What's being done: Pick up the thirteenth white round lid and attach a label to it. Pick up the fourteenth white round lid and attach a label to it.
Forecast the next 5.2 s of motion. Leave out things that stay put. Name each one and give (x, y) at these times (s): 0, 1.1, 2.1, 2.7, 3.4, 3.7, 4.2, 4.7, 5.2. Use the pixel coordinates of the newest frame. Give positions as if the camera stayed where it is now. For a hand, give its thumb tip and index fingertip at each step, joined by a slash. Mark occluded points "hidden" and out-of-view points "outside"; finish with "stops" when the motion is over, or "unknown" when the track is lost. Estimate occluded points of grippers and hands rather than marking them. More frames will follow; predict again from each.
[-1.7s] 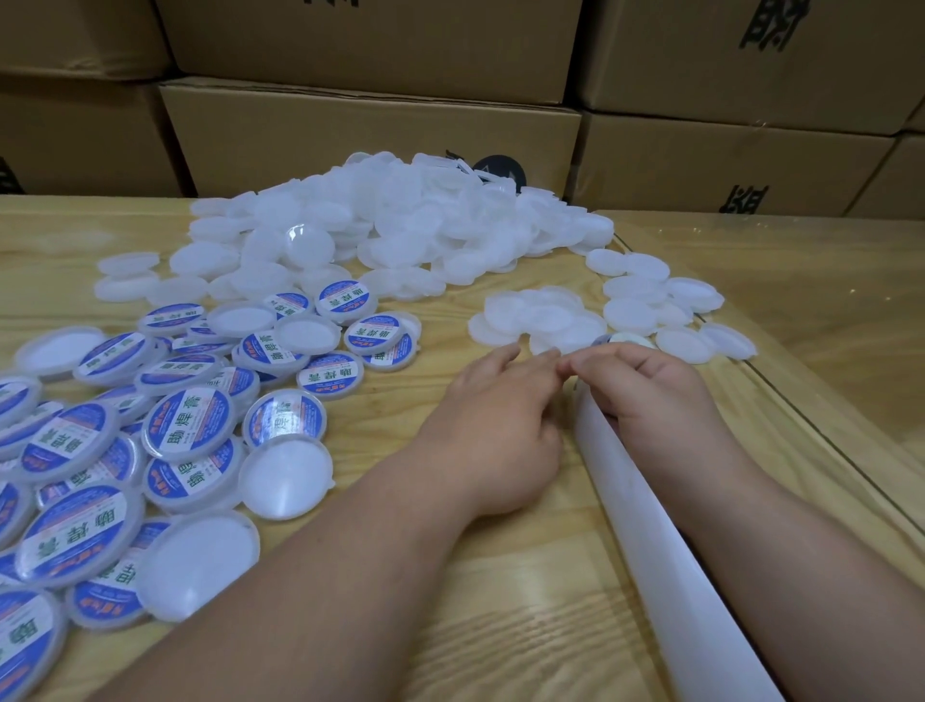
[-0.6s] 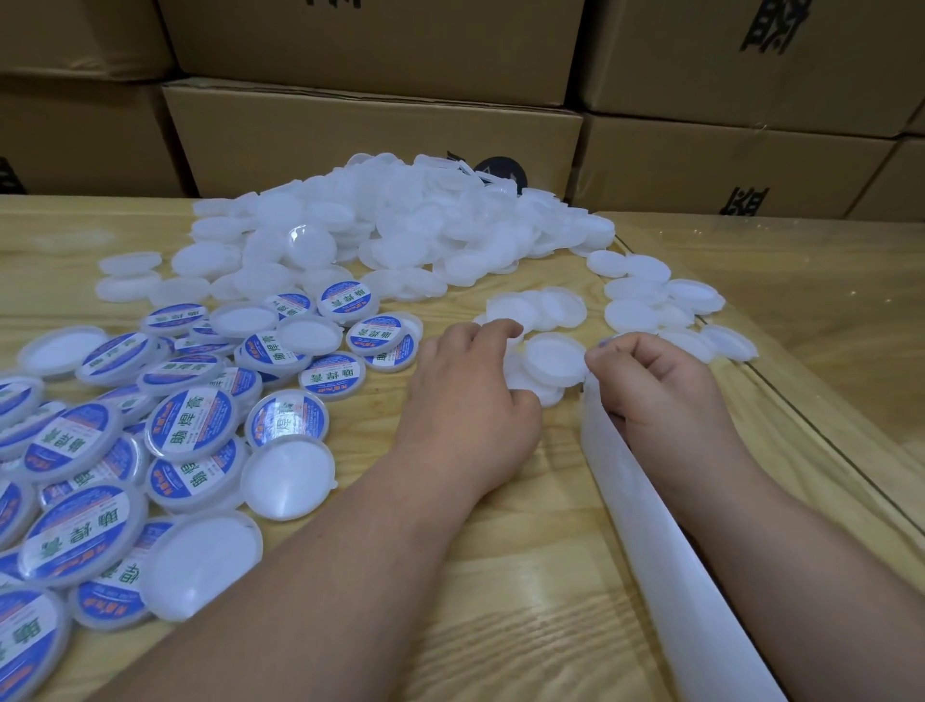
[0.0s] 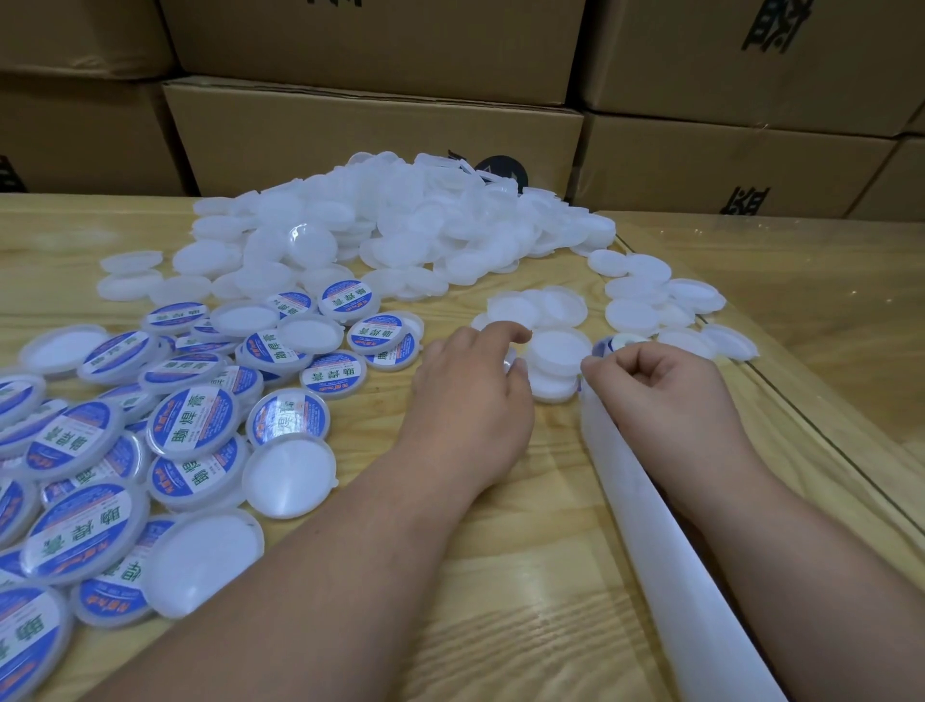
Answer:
white round plastic lid: (509, 363) (563, 414) (580, 446) (575, 426) (534, 378) (537, 382) (485, 351) (483, 346) (491, 348)
round blue printed label: hidden hidden (604, 353) (604, 349) (593, 369) (588, 379) (543, 358) (549, 351) (556, 352)
label roll with white backing strip: (622, 346) (636, 349) (632, 331) (632, 331) (632, 330) (628, 330) (623, 332) (612, 339) (612, 336)
left hand: (514, 357)/(526, 327) (588, 421)/(627, 386) (596, 462)/(624, 476) (599, 441)/(630, 429) (587, 383)/(585, 367) (596, 389)/(591, 371) (501, 353)/(533, 333) (509, 344)/(539, 326) (517, 349)/(552, 334)
right hand: (588, 361)/(607, 399) (627, 379)/(638, 414) (626, 359)/(613, 389) (615, 379)/(619, 404) (597, 376)/(593, 402) (593, 394)/(583, 407) (613, 395)/(616, 410) (580, 369)/(590, 347) (581, 365)/(585, 347)

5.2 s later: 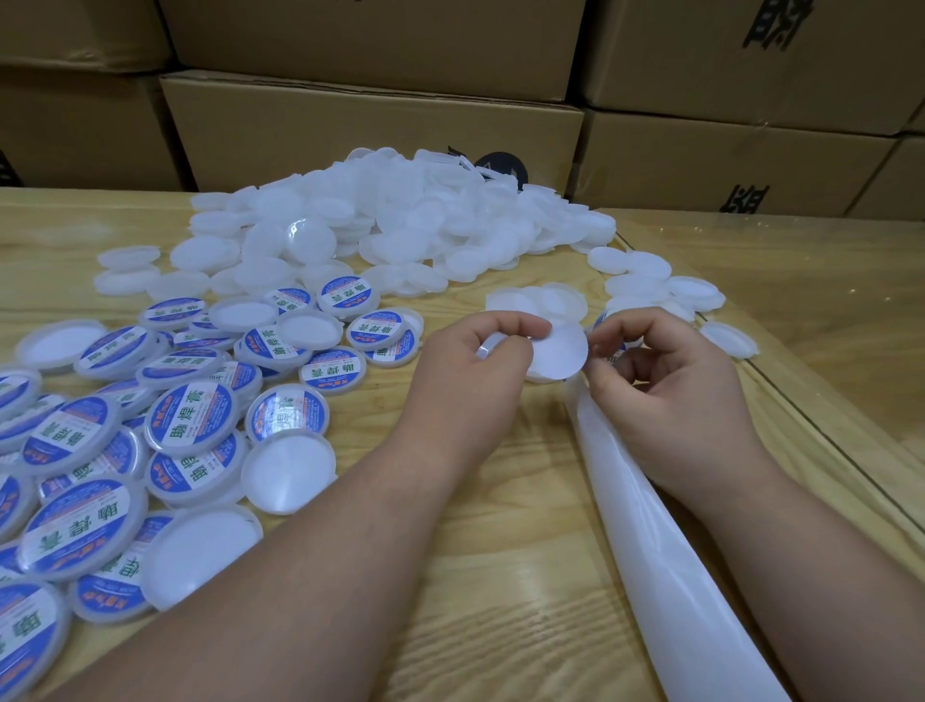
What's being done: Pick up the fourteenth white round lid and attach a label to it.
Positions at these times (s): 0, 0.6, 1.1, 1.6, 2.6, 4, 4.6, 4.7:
white round plastic lid: (491, 344) (494, 344) (500, 343) (506, 342) (501, 401) (521, 364) (530, 369) (529, 369)
round blue printed label: (556, 349) (564, 348) (541, 374) (523, 451) (526, 451) (576, 348) (532, 368) (532, 368)
left hand: (518, 345)/(553, 330) (527, 334)/(561, 331) (531, 326)/(565, 337) (535, 347)/(556, 337) (535, 474)/(544, 436) (509, 334)/(546, 327) (509, 359)/(557, 334) (515, 359)/(557, 334)
right hand: (582, 361)/(586, 343) (585, 358)/(589, 357) (586, 365)/(583, 350) (570, 374)/(570, 359) (575, 373)/(570, 369) (607, 356)/(607, 367) (557, 370)/(558, 387) (557, 371)/(563, 392)

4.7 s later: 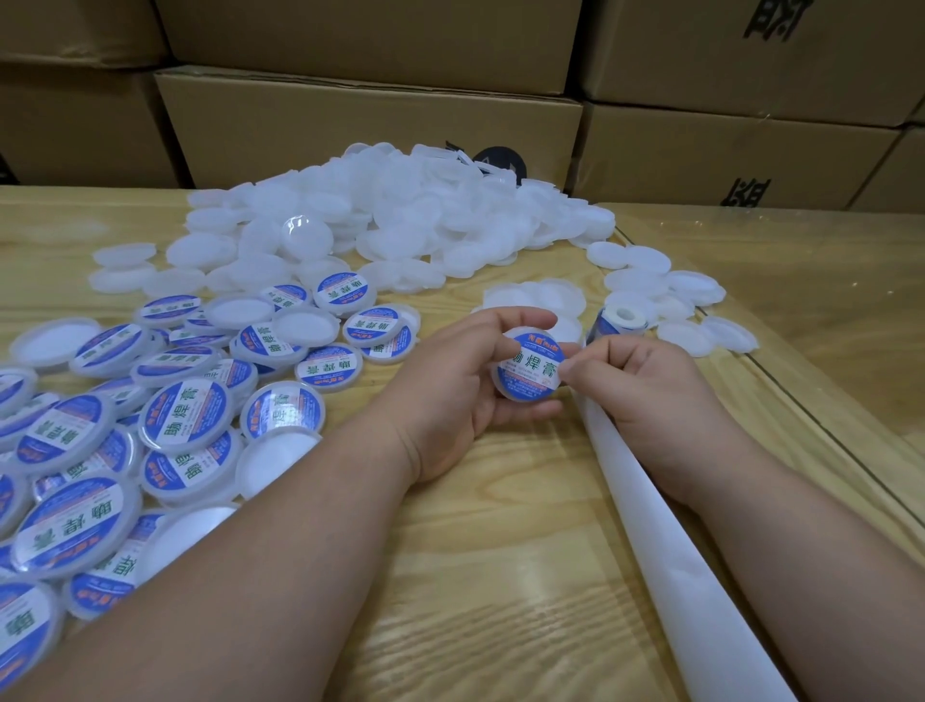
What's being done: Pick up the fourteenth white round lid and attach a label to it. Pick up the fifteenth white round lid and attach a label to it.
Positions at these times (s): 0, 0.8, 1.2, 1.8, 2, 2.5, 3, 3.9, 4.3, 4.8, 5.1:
white round plastic lid: (526, 365) (517, 355) (506, 340) (487, 313) (476, 305) (371, 300) (357, 338) stops
round blue printed label: (529, 363) (519, 354) (508, 340) (489, 313) (476, 305) (371, 300) (357, 336) stops
white round plastic lid: hidden hidden hidden hidden hidden hidden hidden (520, 375) (498, 364) (524, 386) (518, 373)
left hand: (512, 354)/(555, 329) (530, 374)/(541, 316) (523, 300)/(539, 293) (479, 277)/(538, 294) (491, 292)/(526, 298) (380, 283)/(432, 297) (543, 380)/(571, 337) (558, 379)/(545, 389) (545, 345)/(523, 368) (570, 383)/(560, 389) (562, 360)/(563, 377)
right hand: (555, 367)/(560, 387) (563, 361)/(542, 365) (589, 356)/(564, 347) (591, 357)/(565, 352) (590, 357)/(565, 353) (585, 359)/(566, 354) (617, 342)/(613, 360) (599, 364)/(604, 386) (597, 365)/(609, 389) (599, 366)/(601, 386) (596, 376)/(616, 399)

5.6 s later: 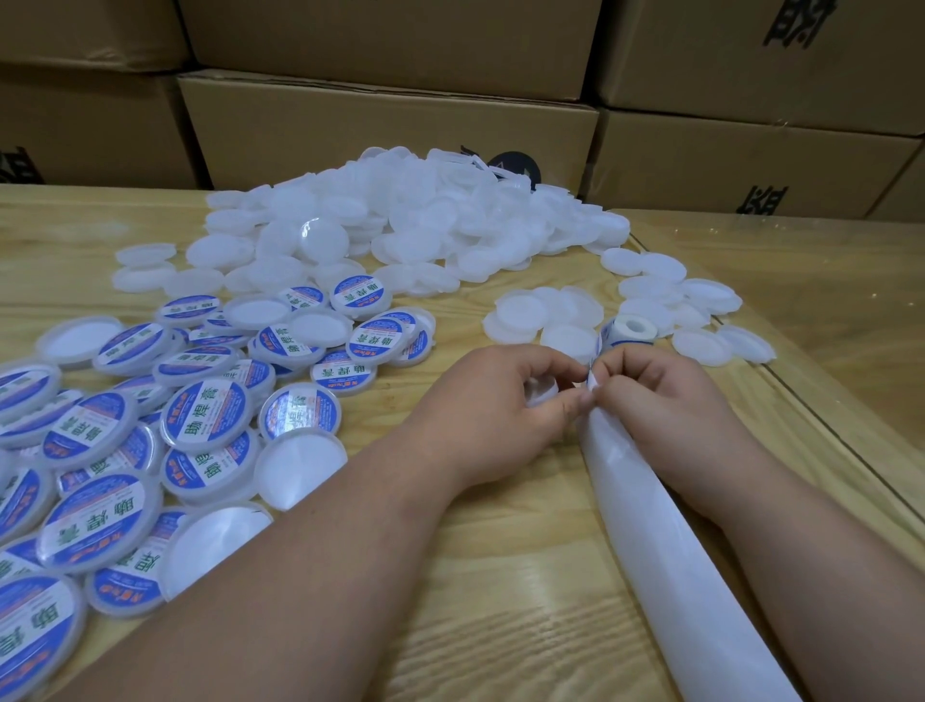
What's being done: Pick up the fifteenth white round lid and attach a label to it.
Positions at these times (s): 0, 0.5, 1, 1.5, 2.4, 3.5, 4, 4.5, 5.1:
white round plastic lid: (539, 389) (539, 389) (535, 384) (534, 381) (487, 339) (496, 368) (522, 346) (540, 369) (543, 367)
round blue printed label: (590, 382) (588, 384) (580, 385) (573, 384) (543, 346) (582, 331) (593, 338) (547, 367) (549, 368)
left hand: (592, 392)/(590, 378) (588, 396)/(587, 379) (577, 385)/(581, 386) (567, 380)/(571, 386) (501, 343)/(533, 341) (486, 341)/(504, 307) (497, 296)/(539, 304) (523, 371)/(576, 338) (549, 332)/(576, 336)
right hand: (594, 388)/(587, 400) (593, 390)/(583, 403) (570, 398)/(569, 405) (583, 402)/(565, 390) (603, 365)/(599, 337) (596, 357)/(613, 358) (625, 349)/(652, 373) (579, 370)/(569, 382) (581, 368)/(570, 385)

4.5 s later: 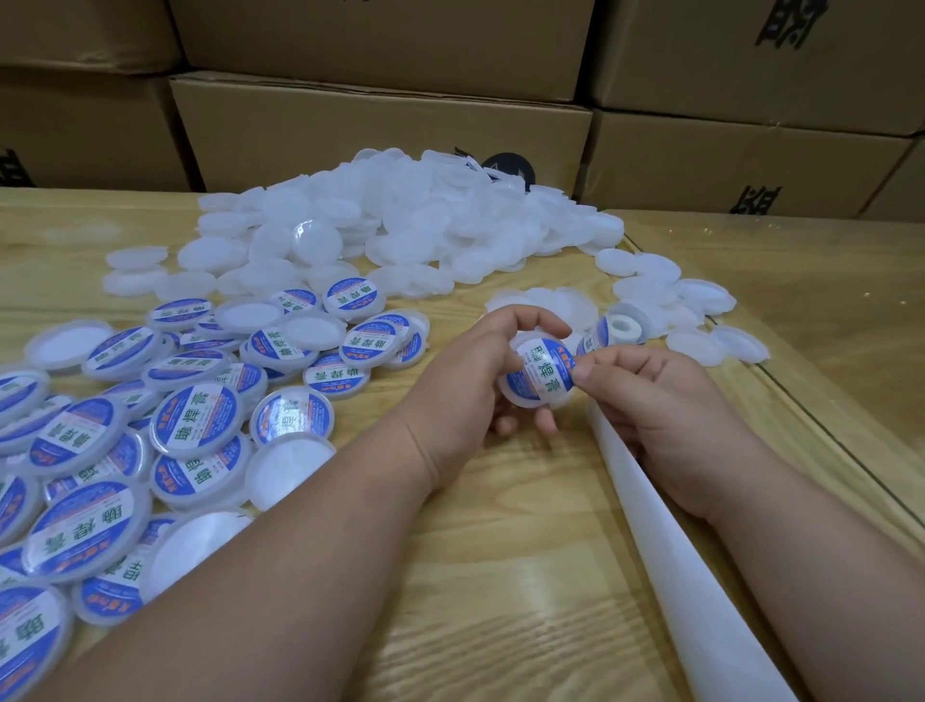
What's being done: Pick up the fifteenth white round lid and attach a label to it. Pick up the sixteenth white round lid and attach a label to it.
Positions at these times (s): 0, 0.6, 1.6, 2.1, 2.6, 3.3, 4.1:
white round plastic lid: (533, 371) (536, 369) (519, 344) (518, 357) (384, 312) (374, 401) (374, 401)
round blue printed label: (541, 369) (542, 370) (519, 343) (518, 357) (384, 310) (374, 399) (374, 399)
white round plastic lid: (544, 387) (544, 387) (544, 387) (544, 387) (544, 387) (541, 369) (517, 371)
left hand: (516, 373)/(569, 340) (543, 333)/(570, 338) (549, 338)/(557, 318) (549, 317)/(555, 343) (411, 319)/(419, 312) (550, 367)/(554, 330) (525, 385)/(545, 327)
right hand: (572, 372)/(563, 384) (574, 369)/(564, 386) (590, 380)/(543, 362) (637, 351)/(639, 366) (596, 342)/(610, 389) (596, 359)/(605, 370) (609, 371)/(592, 376)

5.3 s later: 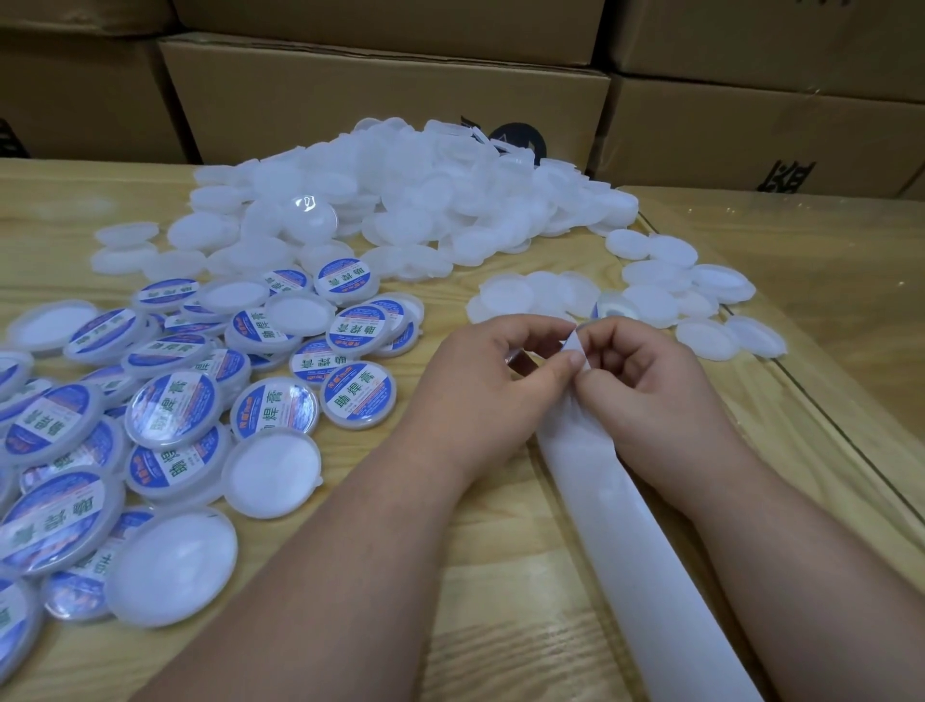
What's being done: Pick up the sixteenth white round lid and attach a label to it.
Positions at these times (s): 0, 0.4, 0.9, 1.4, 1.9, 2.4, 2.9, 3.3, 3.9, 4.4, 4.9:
white round plastic lid: (513, 355) (509, 355) (510, 352) (497, 347) (483, 341) (496, 361) (511, 386) (509, 341) (509, 330) (526, 333) (530, 336)
round blue printed label: (572, 347) (568, 349) (569, 351) (522, 318) (558, 336) (575, 312) (580, 286) (594, 287) (580, 304) (537, 338) (536, 338)
label roll with white backing strip: (614, 310) (611, 311) (617, 314) (613, 318) (606, 317) (600, 339) stops
left hand: (575, 357)/(578, 331) (555, 339)/(584, 334) (564, 345)/(575, 335) (493, 310)/(515, 290) (525, 325)/(552, 317) (528, 301)/(565, 307) (519, 346)/(562, 257) (501, 308)/(516, 282) (524, 320)/(522, 288) (506, 318)/(544, 286) (524, 304)/(556, 287)
right hand: (568, 369)/(558, 365) (581, 382)/(555, 356) (568, 362)/(558, 358) (617, 370)/(586, 323) (581, 348)/(583, 329) (593, 325)/(597, 317) (610, 310)/(613, 308) (615, 304)/(638, 287) (610, 306)/(641, 293) (562, 336)/(593, 308) (566, 336)/(588, 310)

